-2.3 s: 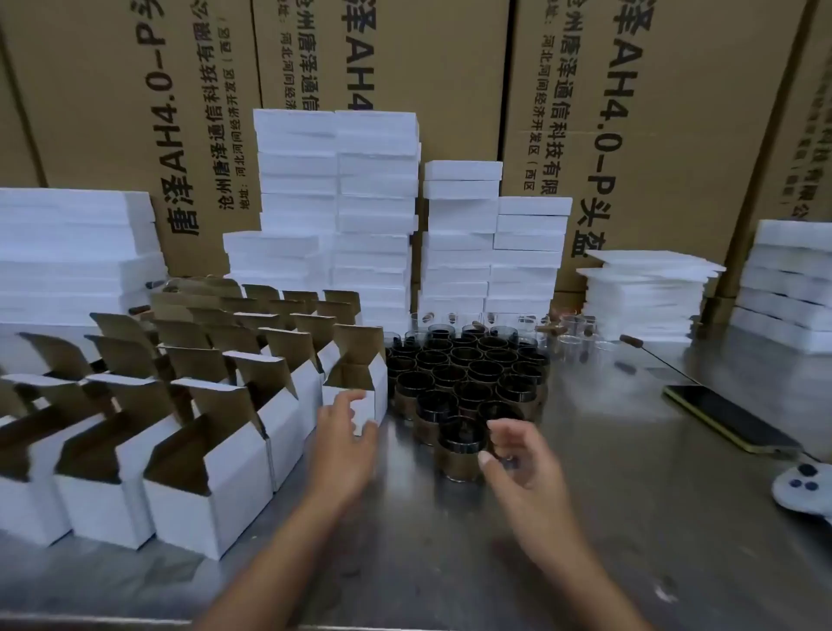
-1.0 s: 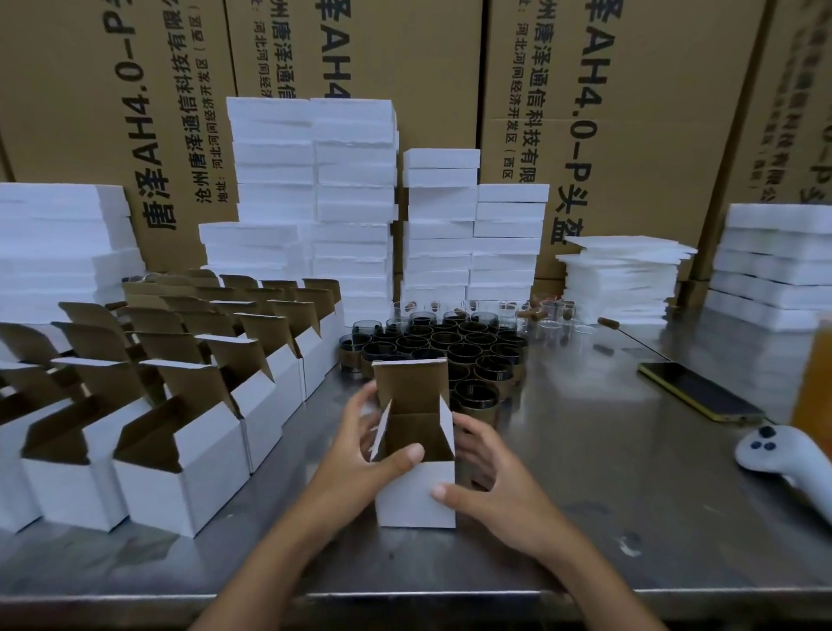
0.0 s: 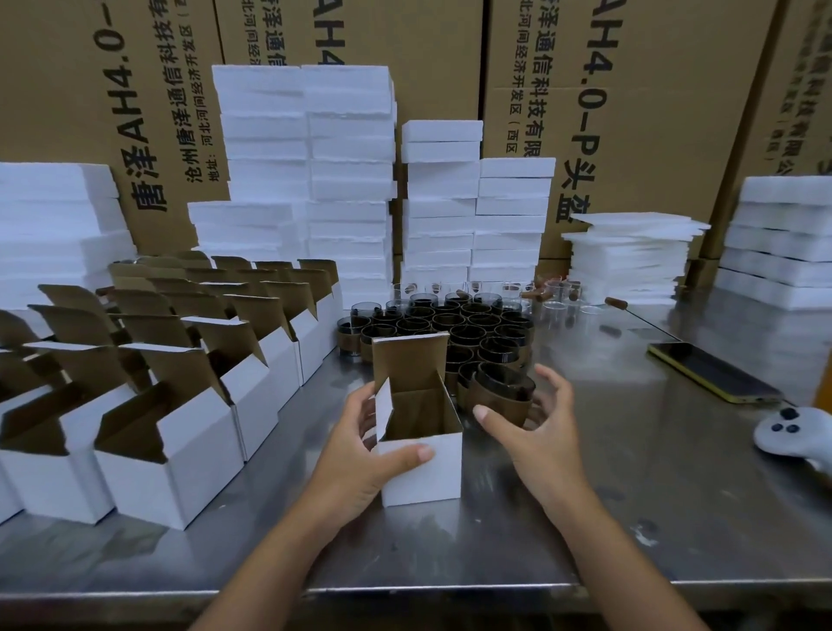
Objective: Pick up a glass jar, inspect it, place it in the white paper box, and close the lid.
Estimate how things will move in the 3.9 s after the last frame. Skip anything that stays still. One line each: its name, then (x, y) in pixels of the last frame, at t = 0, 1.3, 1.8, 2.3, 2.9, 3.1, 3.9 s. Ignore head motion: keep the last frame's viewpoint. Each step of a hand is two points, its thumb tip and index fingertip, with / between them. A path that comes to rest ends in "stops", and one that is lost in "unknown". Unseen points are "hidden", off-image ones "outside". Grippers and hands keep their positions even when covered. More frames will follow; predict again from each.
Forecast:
white paper box: (420, 436) (427, 378) stops
dark glass jar with brown sleeve: (501, 394) (479, 413) (487, 403) (475, 415) (470, 414) (472, 414) (481, 423)
left hand: (435, 445)/(391, 380) (466, 431)/(462, 401) (458, 424)/(459, 399) (437, 409)/(462, 431) (454, 424)/(453, 389) (453, 423)/(451, 390) (465, 434)/(457, 389)
right hand: (474, 408)/(523, 365) (502, 405)/(463, 406) (486, 407)/(477, 394) (445, 445)/(481, 380) (434, 453)/(476, 385) (437, 453)/(477, 385) (499, 400)/(457, 412)

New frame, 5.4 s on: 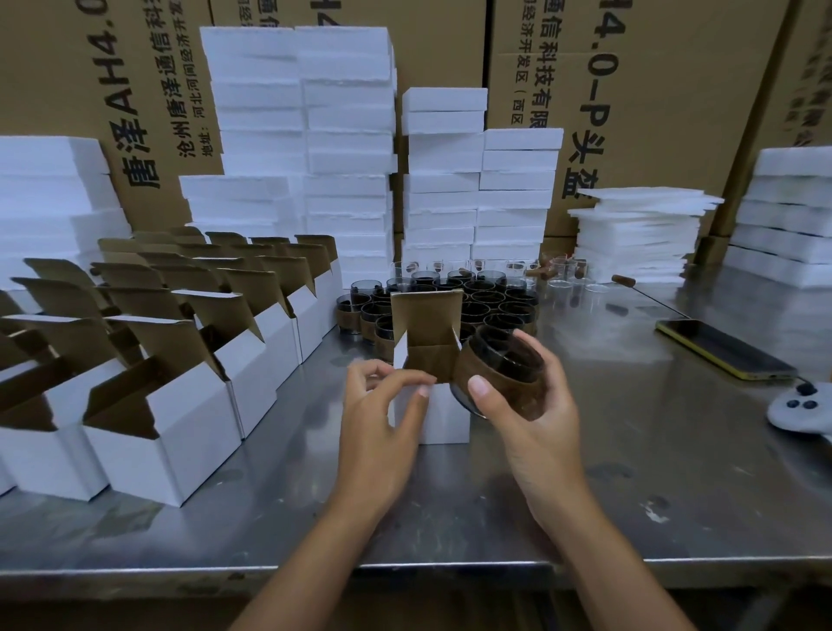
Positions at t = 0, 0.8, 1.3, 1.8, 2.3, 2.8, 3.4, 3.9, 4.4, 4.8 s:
white paper box: (432, 384) (458, 414) (458, 415) (458, 405) (458, 402) (459, 410) (452, 420) (452, 421) (448, 419) (449, 414)
dark glass jar with brown sleeve: (501, 373) (476, 334) (461, 350) (446, 380) hidden hidden hidden hidden hidden hidden
left hand: (428, 381)/(440, 381) (434, 397)/(441, 372) (448, 401)/(437, 388) (451, 402)/(442, 388) (419, 371)/(443, 373) (423, 373)/(431, 350) (431, 375)/(435, 356) (415, 370)/(432, 368) (408, 381)/(416, 356) (420, 383)/(427, 358)
right hand: (468, 387)/(507, 331) (438, 349)/(491, 286) (438, 381)/(455, 352) (450, 372)/(443, 392) (481, 370)/(500, 321) (488, 371)/(476, 366) (467, 379)/(472, 369) (482, 365)/(473, 374) (471, 384)/(465, 379) (480, 376)/(469, 376)

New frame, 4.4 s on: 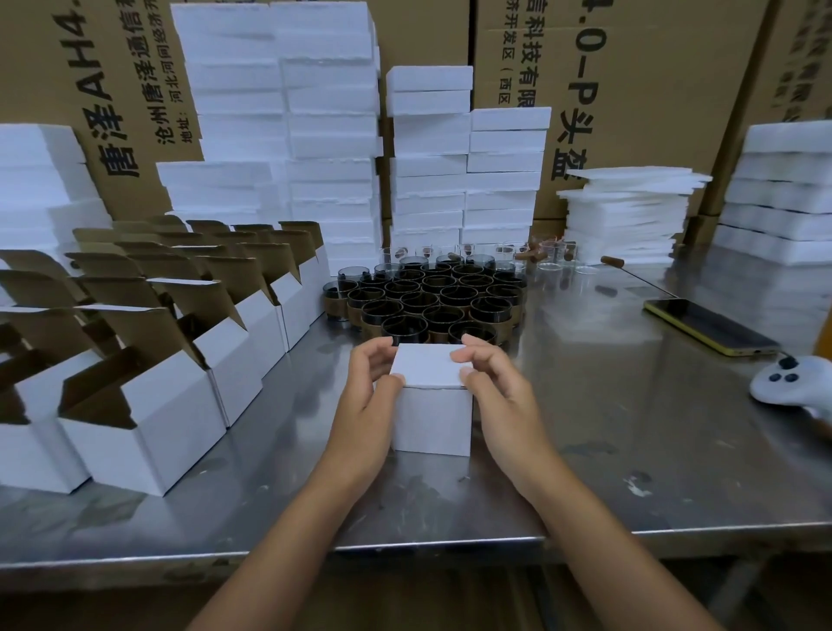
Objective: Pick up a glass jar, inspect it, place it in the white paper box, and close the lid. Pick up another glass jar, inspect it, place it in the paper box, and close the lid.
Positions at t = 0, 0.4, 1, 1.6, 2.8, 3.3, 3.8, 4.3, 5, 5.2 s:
white paper box: (432, 401) (433, 396) (449, 385) (591, 321) (599, 277) stops
white paper box: (143, 411) (143, 411) (143, 411) (143, 411) (143, 411) (143, 411) (143, 411) (191, 398) (410, 340) (423, 367)
left hand: (392, 365)/(400, 339) (404, 367)/(410, 341) (414, 356)/(426, 345) (424, 380)/(433, 383) (416, 355)/(423, 364) (399, 349)/(406, 360) (255, 368)/(262, 361) (187, 395)/(173, 369) (426, 359)/(413, 351) (405, 348)/(368, 306)
right hand: (456, 366)/(448, 361) (464, 357)/(453, 358) (416, 411)/(463, 352) (581, 328)/(614, 291) (512, 311)/(506, 300) (484, 366)/(477, 366) (490, 366)/(482, 367) (488, 364)/(479, 367) (387, 394)/(433, 296) (403, 390)/(446, 298)

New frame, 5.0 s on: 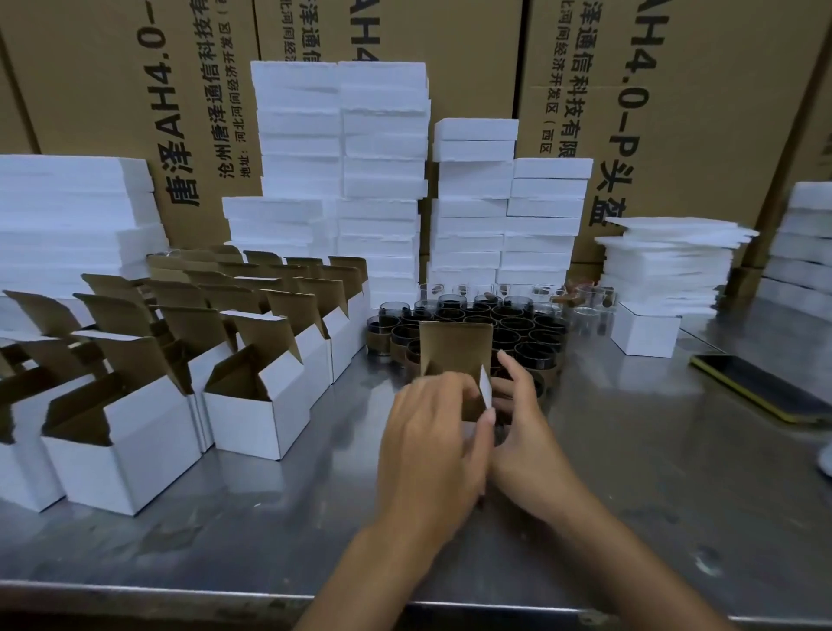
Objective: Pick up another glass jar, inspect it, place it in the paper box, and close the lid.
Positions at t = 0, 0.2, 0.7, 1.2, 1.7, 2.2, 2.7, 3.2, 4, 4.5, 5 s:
white paper box: (459, 384) (470, 412) (477, 408) (476, 402) (482, 400) (489, 370) stops
dark glass jar with brown sleeve: (524, 388) (524, 388) (524, 388) (533, 400) (556, 386) (552, 388) (532, 402) (528, 397) (534, 403) (545, 402) (551, 406)
left hand: (488, 410)/(475, 401) (461, 395)/(427, 351) (468, 390)/(457, 362) (465, 385)/(450, 358) (466, 384)/(427, 356) (500, 410)/(508, 414) (507, 420)/(503, 404) (510, 421)/(507, 392) (492, 411)/(510, 388) (504, 410)/(511, 374) (503, 408)/(514, 376)
right hand: (445, 441)/(490, 345) (458, 437)/(502, 347) (521, 422)/(519, 372) (512, 420)/(538, 405) (523, 394)/(577, 352) (528, 397)/(555, 359) (542, 404)/(517, 383) (520, 408)/(530, 356) (494, 428)/(543, 359) (500, 432)/(566, 369) (500, 429)/(560, 359)

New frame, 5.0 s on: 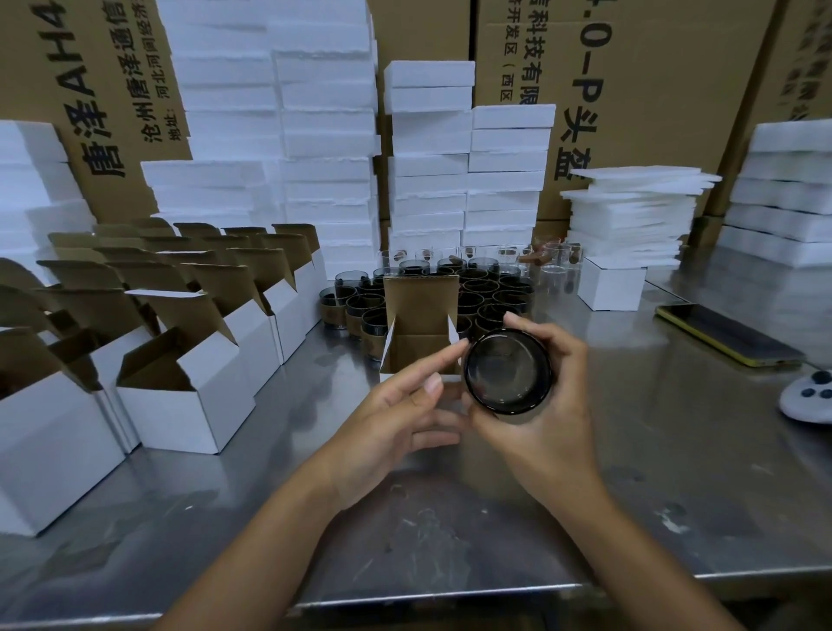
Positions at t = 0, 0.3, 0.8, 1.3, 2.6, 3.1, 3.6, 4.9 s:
white paper box: (420, 336) (420, 336) (420, 336) (420, 336) (424, 396) (423, 397) (422, 387) (445, 407)
dark glass jar with brown sleeve: (508, 372) (504, 366) (510, 365) (517, 359) (443, 322) (442, 329) (428, 366) hidden
left hand: (454, 378)/(469, 341) (457, 386)/(468, 342) (458, 395)/(481, 354) (437, 386)/(459, 359) (428, 372)/(410, 334) (436, 374)/(402, 325) (433, 374)/(417, 327) (411, 366)/(432, 356)
right hand: (457, 400)/(517, 318) (459, 395)/(502, 325) (505, 358)/(493, 346) (514, 347)/(498, 343) (414, 336)/(454, 283) (409, 359)/(444, 359) (429, 360)/(430, 385) (468, 362)/(460, 356)

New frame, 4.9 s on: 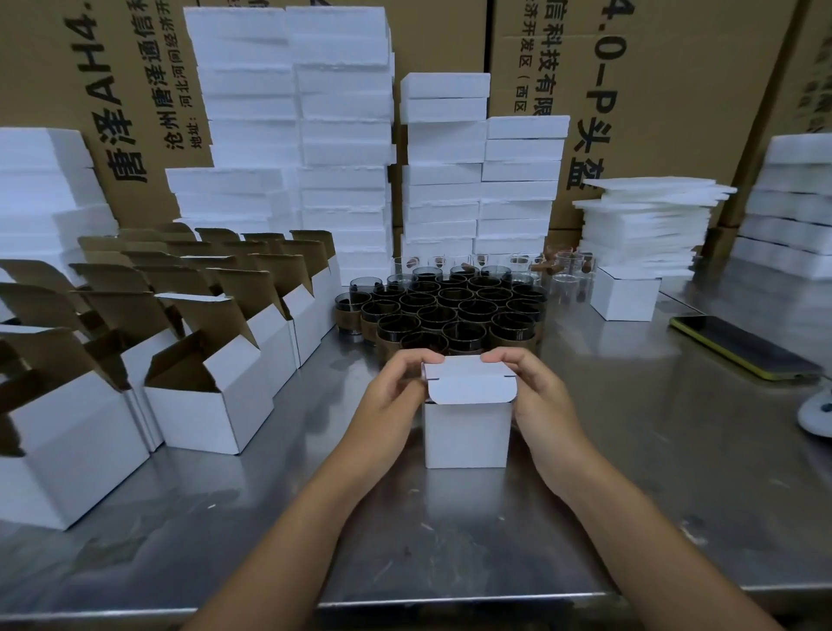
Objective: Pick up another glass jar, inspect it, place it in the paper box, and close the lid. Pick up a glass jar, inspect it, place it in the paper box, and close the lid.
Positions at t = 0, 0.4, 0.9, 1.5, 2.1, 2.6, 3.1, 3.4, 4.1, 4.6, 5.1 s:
white paper box: (468, 414) (465, 415) (465, 414) (462, 413) (517, 398) (585, 330) (570, 293) (572, 288) (582, 291) stops
left hand: (428, 372)/(450, 363) (455, 376)/(452, 358) (445, 381)/(447, 357) (433, 384)/(436, 340) (449, 376)/(461, 369) (426, 372)/(431, 392) (426, 391)/(429, 404) (428, 393)/(428, 404) (423, 372)/(426, 389) (375, 363)/(380, 376) (244, 383)/(228, 350)
right hand: (485, 369)/(477, 363) (473, 378)/(473, 356) (470, 386)/(468, 365) (491, 375)/(478, 371) (498, 401)/(538, 366) (576, 331)/(604, 315) (564, 298)/(585, 275) (568, 293)/(593, 269) (477, 391)/(472, 383) (506, 391)/(496, 394) (504, 392)/(495, 396)

